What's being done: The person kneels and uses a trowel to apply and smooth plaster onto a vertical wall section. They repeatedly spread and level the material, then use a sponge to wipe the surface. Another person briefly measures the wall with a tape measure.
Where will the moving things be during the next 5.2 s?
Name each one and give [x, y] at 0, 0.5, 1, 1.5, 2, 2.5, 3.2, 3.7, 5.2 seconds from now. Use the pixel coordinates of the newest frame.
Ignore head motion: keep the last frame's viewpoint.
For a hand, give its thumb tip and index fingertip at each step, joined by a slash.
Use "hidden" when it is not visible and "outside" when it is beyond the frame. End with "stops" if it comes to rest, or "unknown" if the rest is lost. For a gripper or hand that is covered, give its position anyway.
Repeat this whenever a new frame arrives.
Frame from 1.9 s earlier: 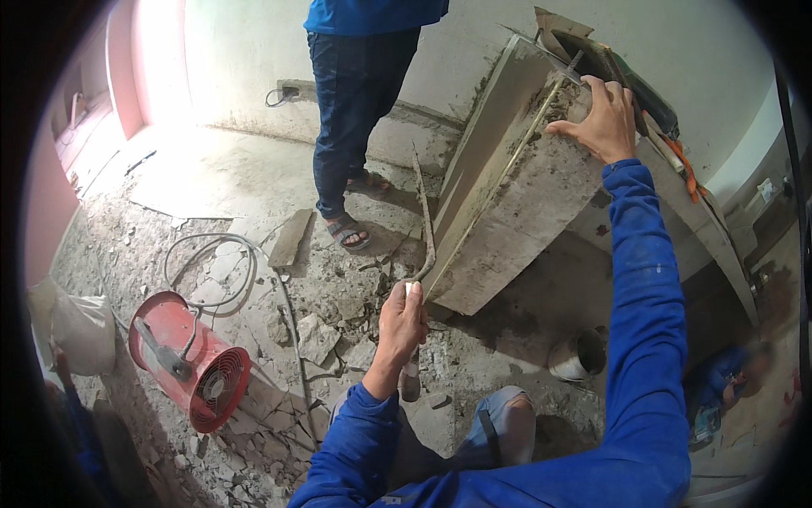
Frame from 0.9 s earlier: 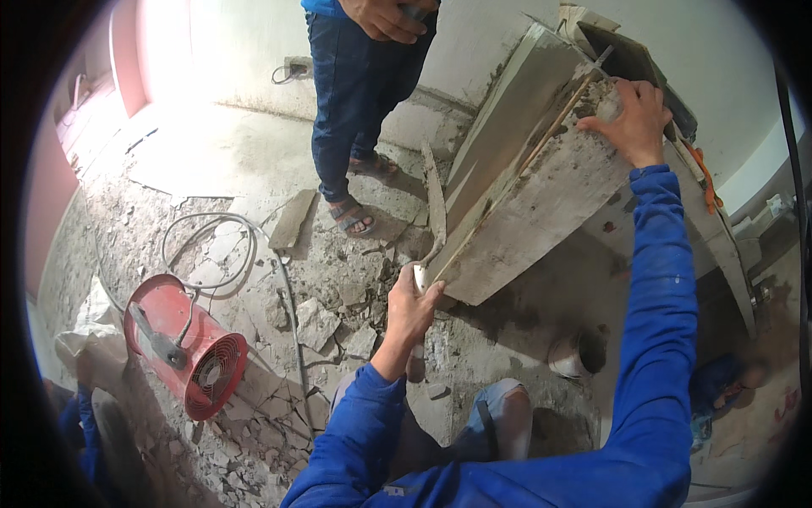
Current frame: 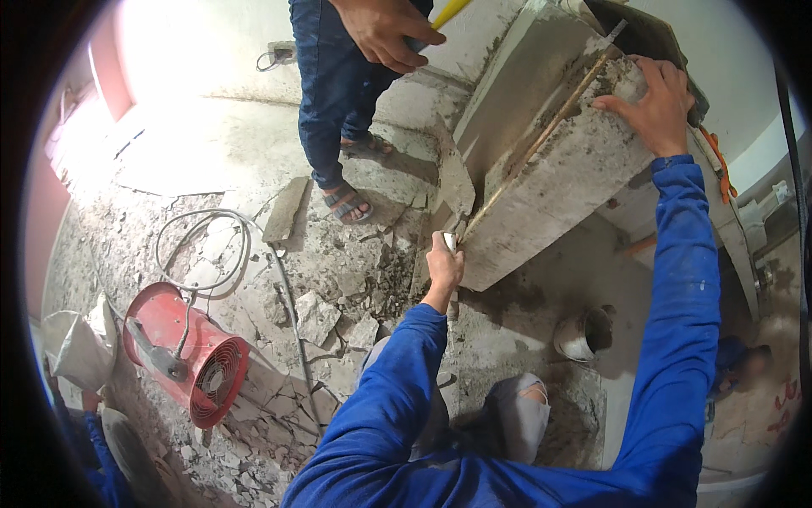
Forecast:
metal trowel with white handle: [454, 222] [455, 223] [455, 233] [512, 236] [482, 244] [476, 243] [488, 236] [451, 249] [409, 281]
cement-stained wooden board: [558, 180] [562, 180] [567, 177] [571, 179] [568, 170] [566, 171] [571, 168] [555, 175] [539, 239]
left hand: [457, 251]/[445, 236] [460, 251]/[444, 235] [448, 269]/[439, 245] [490, 265]/[477, 245] [468, 264]/[444, 272] [457, 256]/[439, 267] [466, 250]/[447, 259] [431, 267]/[418, 286] [402, 306]/[402, 324]
right hand: [602, 99]/[634, 59] [597, 100]/[633, 59] [590, 106]/[628, 64] [594, 107]/[629, 64] [600, 112]/[634, 67] [604, 111]/[637, 64] [606, 110]/[637, 63] [603, 109]/[636, 67] [613, 124]/[648, 101]

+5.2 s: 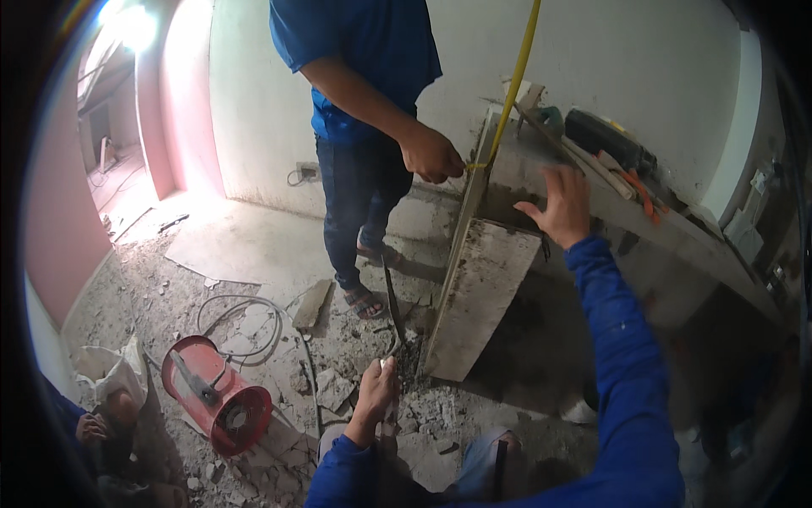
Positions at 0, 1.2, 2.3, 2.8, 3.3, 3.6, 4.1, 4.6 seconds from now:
metal trowel with white handle: [396, 343] [373, 381] [387, 385] [399, 396] [422, 423] [443, 415] hidden hidden
cement-stained wooden board: [480, 298] [544, 339] [548, 353] [560, 359] [562, 361] [561, 355] stops
left hand: [391, 360]/[391, 375] [378, 390]/[374, 403] [395, 394]/[395, 410] [407, 409]/[405, 424] [422, 444]/[414, 449] [430, 434]/[429, 435] [436, 413]/[430, 417] [436, 413]/[428, 416]
right hand: [521, 202]/[544, 173] [576, 294]/[600, 272] [584, 306]/[605, 284] [601, 315]/[619, 293] [600, 316]/[621, 294] [589, 310]/[608, 291] stops

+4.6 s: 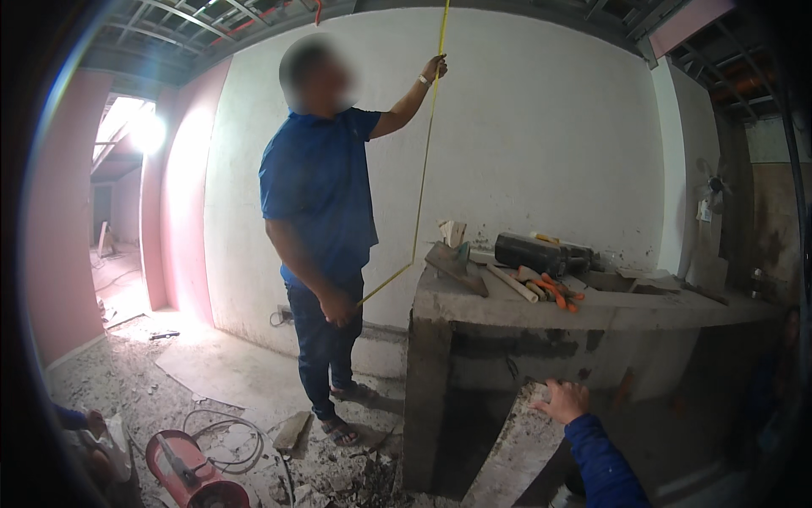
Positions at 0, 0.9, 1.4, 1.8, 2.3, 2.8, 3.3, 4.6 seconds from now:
right hand: [532, 404]/[551, 385] [540, 406]/[560, 384] [542, 407]/[563, 384] [542, 407]/[567, 384] [539, 405]/[563, 379] [542, 403]/[563, 376] [543, 399]/[564, 373] [535, 399]/[555, 375]

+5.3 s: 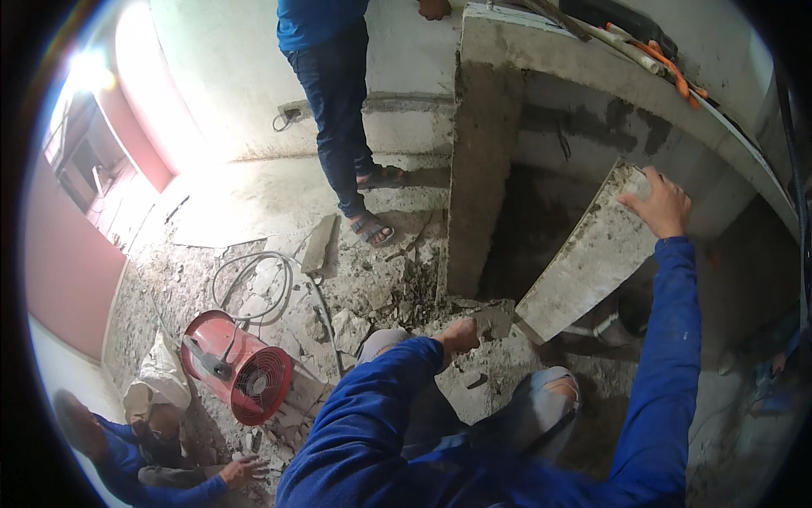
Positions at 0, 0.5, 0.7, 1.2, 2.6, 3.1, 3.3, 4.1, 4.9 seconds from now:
metal trowel with white handle: [485, 325] [487, 327] [487, 329] [500, 357] [487, 365] stops
cement-stained wooden board: [590, 257] [588, 260] [589, 259] [587, 261] [593, 246] [415, 193] [372, 192] [398, 144] [449, 130]
left hand: [472, 342]/[467, 336] [481, 346]/[474, 342] [489, 350]/[482, 346] [501, 384]/[491, 378] [570, 320]/[568, 300] [412, 277]/[395, 260] [360, 251]/[349, 242] [374, 157]/[371, 159] [409, 128]/[407, 138]
right hand: [622, 195]/[648, 172] [622, 196]/[647, 169] [622, 196]/[647, 170] [634, 203]/[657, 177] [639, 190]/[625, 211] [641, 184]/[638, 178] [617, 82]/[626, 69] [626, 53]/[648, 63] [637, 62]/[647, 76]

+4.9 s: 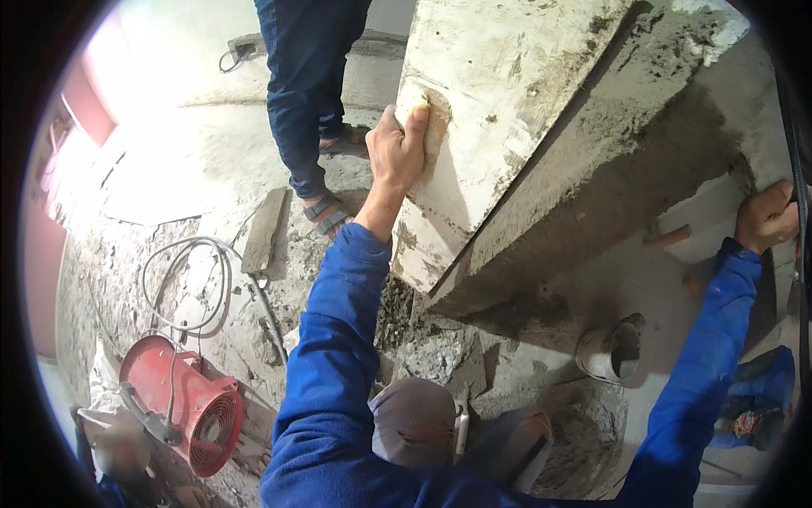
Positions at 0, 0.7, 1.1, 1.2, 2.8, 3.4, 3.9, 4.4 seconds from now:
cement-stained wooden board: [488, 121] [477, 125] [467, 139] [465, 143] [468, 131] [469, 133] [305, 162] [256, 209]
left hand: [425, 105]/[411, 115] [419, 91]/[422, 100] [426, 129]/[414, 132] [423, 133]/[411, 138] [423, 110]/[416, 117] [424, 108]/[414, 116] [258, 198]/[277, 198] [293, 415]/[296, 377]
right hand: [780, 179]/[773, 188] [780, 176]/[773, 191] [784, 181]/[777, 197] [784, 179]/[784, 187] [788, 180]/[798, 185] unknown

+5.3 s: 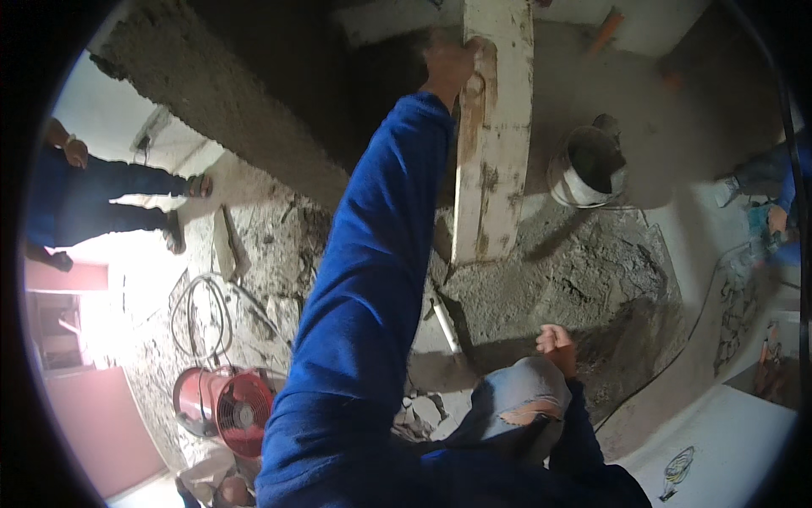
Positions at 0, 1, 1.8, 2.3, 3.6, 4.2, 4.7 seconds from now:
metal trowel with white handle: [433, 292] [442, 280] [318, 274] [270, 214] [284, 202] [302, 209] [299, 207]
cement-stained wooden board: [495, 127] [463, 164] stops
left hand: [486, 52]/[463, 55] [419, 376]/[396, 328] [429, 395]/[434, 348] [337, 422]/[351, 381] [190, 355]/[193, 322] [198, 354]/[202, 320] [201, 353]/[209, 318]
right hand: [546, 331]/[542, 328] [464, 322]/[468, 310] [351, 317]/[356, 305] [259, 250]/[267, 249] [275, 206]/[284, 217] [295, 212]/[302, 224] [293, 212]/[302, 223]

